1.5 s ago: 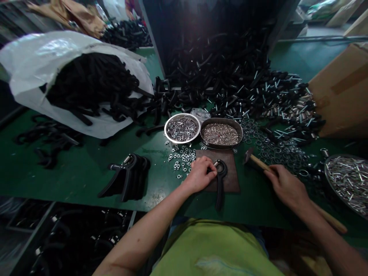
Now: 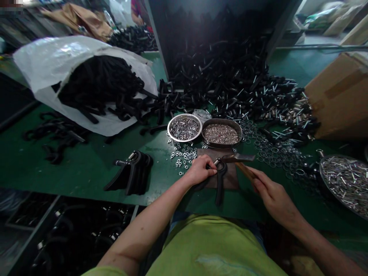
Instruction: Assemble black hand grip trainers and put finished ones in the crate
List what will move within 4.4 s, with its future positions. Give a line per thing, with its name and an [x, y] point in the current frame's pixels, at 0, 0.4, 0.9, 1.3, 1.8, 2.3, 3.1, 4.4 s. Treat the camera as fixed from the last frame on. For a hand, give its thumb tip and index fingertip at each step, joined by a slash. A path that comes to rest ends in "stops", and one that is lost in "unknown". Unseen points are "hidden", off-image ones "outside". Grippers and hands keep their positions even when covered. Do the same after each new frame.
wooden-handled hammer: [254, 176] [283, 186] [239, 180] [243, 165] [264, 171] [265, 164] [283, 180] [283, 180]
assembled black hand grip trainer: [217, 176] [215, 175] [214, 175] [213, 175] [120, 167] [137, 158] stops
black slotted grip handle: hidden hidden hidden hidden hidden hidden [169, 131] [169, 157]
left hand: [215, 172]/[215, 170] [211, 178]/[205, 169] [208, 179]/[206, 178] [208, 178]/[205, 177] [119, 169]/[116, 169] [177, 115]/[176, 116] [167, 129]/[169, 123] [168, 158]/[169, 157]
right hand: [254, 179]/[244, 169] [269, 192]/[255, 176] [245, 185]/[233, 174] [247, 172]/[240, 161] [263, 180]/[258, 167] [252, 159]/[248, 153] [265, 115]/[269, 112] [274, 124]/[274, 129]

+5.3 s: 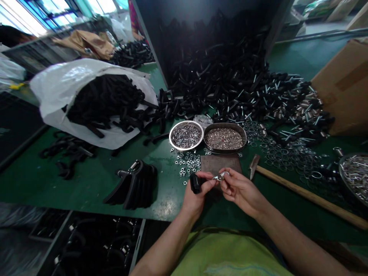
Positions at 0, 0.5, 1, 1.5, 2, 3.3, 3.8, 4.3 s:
black slotted grip handle: [195, 183] [221, 195] [231, 193] [215, 183] [224, 182] [220, 191] stops
metal spring with adjustment screw: [221, 176] [235, 173] [235, 179] [221, 168] [230, 170] [211, 166] [208, 166] [212, 166]
left hand: [214, 181]/[210, 178] [234, 186]/[228, 185] [250, 209]/[242, 197] [221, 174]/[225, 180] [233, 179]/[232, 185] [213, 172]/[218, 174] [211, 170]/[216, 174] [213, 170]/[219, 172]
right hand: [224, 175]/[221, 174] [233, 177]/[230, 173] [236, 174]/[233, 175] [249, 150]/[249, 150] [232, 179]/[224, 178] [232, 178]/[223, 174] [231, 179]/[227, 175] [230, 176]/[228, 169]

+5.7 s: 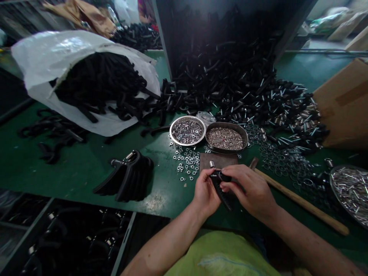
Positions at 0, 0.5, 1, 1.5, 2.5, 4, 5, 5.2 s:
black slotted grip handle: [220, 189] [214, 184] [211, 182] [211, 174] [217, 180] [217, 178] [218, 180] [208, 170]
metal spring with adjustment screw: [212, 165] [209, 165] [205, 164] [211, 160] [224, 169] [223, 168] [223, 169] [220, 165]
left hand: [214, 170]/[219, 172] [212, 172]/[215, 172] [211, 171]/[212, 173] [213, 170]/[210, 166] [222, 191]/[216, 173] [222, 191]/[220, 169] [226, 190]/[219, 169] [218, 174]/[211, 162]
right hand: [227, 181]/[224, 176] [219, 184]/[226, 181] [224, 175]/[219, 171] [223, 170]/[219, 170] [192, 126]/[192, 125] [200, 121]/[201, 120] [202, 117]/[200, 117] [209, 112]/[204, 111]

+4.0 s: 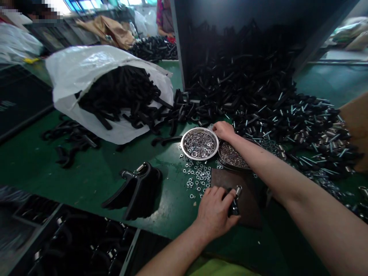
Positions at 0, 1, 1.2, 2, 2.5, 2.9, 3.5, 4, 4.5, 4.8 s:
wooden-handled hammer: [342, 251] [342, 251] [342, 251] [342, 251] [342, 251] [317, 229] [297, 238] [354, 266] stops
black slotted grip handle: [232, 202] [232, 202] [223, 192] [224, 211] [228, 203] [227, 201] [228, 200] [232, 191] [246, 216] [247, 217]
black hooked grip handle: [166, 141] [166, 141] [166, 141] [166, 141] [166, 141] [166, 141] [166, 141] [166, 141] [169, 141] [155, 124]
metal spring with adjustment screw: [239, 191] [238, 191] [236, 187] [232, 186] [238, 192] [238, 193] [237, 193] [240, 180] [244, 188] [245, 186]
left hand: [238, 218]/[236, 192] [243, 219]/[234, 191] [237, 201]/[226, 183] [226, 201]/[231, 195] [235, 220]/[234, 193] [234, 219]/[228, 193] [234, 218]/[227, 194] [247, 210]/[227, 189] [174, 136]/[171, 142] [166, 128]/[162, 126]
right hand: [212, 134]/[213, 133] [215, 130]/[213, 129] [224, 126]/[218, 125] [238, 204]/[241, 201] [252, 204]/[240, 199] [301, 217]/[294, 210] [280, 224]/[262, 205] [272, 213]/[268, 190] [243, 198]/[241, 198] [246, 198]/[241, 195]

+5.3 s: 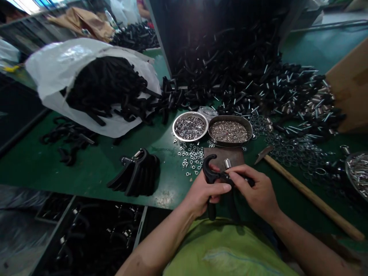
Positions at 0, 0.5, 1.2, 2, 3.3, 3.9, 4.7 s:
wooden-handled hammer: [306, 192] [306, 192] [306, 192] [306, 192] [306, 192] [306, 192] [291, 173]
black slotted grip handle: [232, 198] [229, 199] [227, 186] [225, 189] stops
metal spring with adjustment screw: [228, 164] [225, 165] [227, 172] [222, 166] stops
left hand: [232, 189]/[218, 173] [231, 184]/[220, 164] [231, 195]/[216, 163] [186, 127]/[187, 127] [207, 164]/[204, 167] [183, 167]/[183, 171] [194, 128]/[194, 128]
right hand: [232, 173]/[227, 176] [232, 184]/[227, 178] [221, 176]/[225, 180] [190, 123]/[193, 124] [221, 160]/[218, 163] [216, 162]/[218, 163] [274, 165]/[272, 162]

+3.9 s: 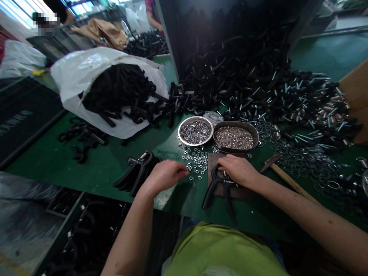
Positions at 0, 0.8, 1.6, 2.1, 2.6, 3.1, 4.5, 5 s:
wooden-handled hammer: [302, 192] [298, 186] [288, 183] [265, 191] [266, 199] [276, 201] hidden [316, 195]
black slotted grip handle: [228, 196] [228, 197] [228, 197] [228, 197] [227, 197] [226, 197] [214, 184] [214, 184]
black hooked grip handle: [212, 187] [212, 185] [212, 186] [214, 180] [213, 182] [213, 180] [232, 187] [232, 187]
left hand: [187, 172]/[186, 175] [199, 132]/[199, 132] [222, 180]/[220, 182] [224, 181]/[223, 184] [223, 190]/[215, 177] [215, 186]/[217, 176] [227, 132]/[227, 131] [227, 135]/[230, 137]
right hand: [220, 168]/[222, 169] [281, 175]/[279, 171] [285, 180]/[277, 171] [254, 183]/[244, 168] [261, 198]/[245, 183] [263, 196]/[251, 180] [237, 131]/[236, 131] [232, 164]/[231, 165]

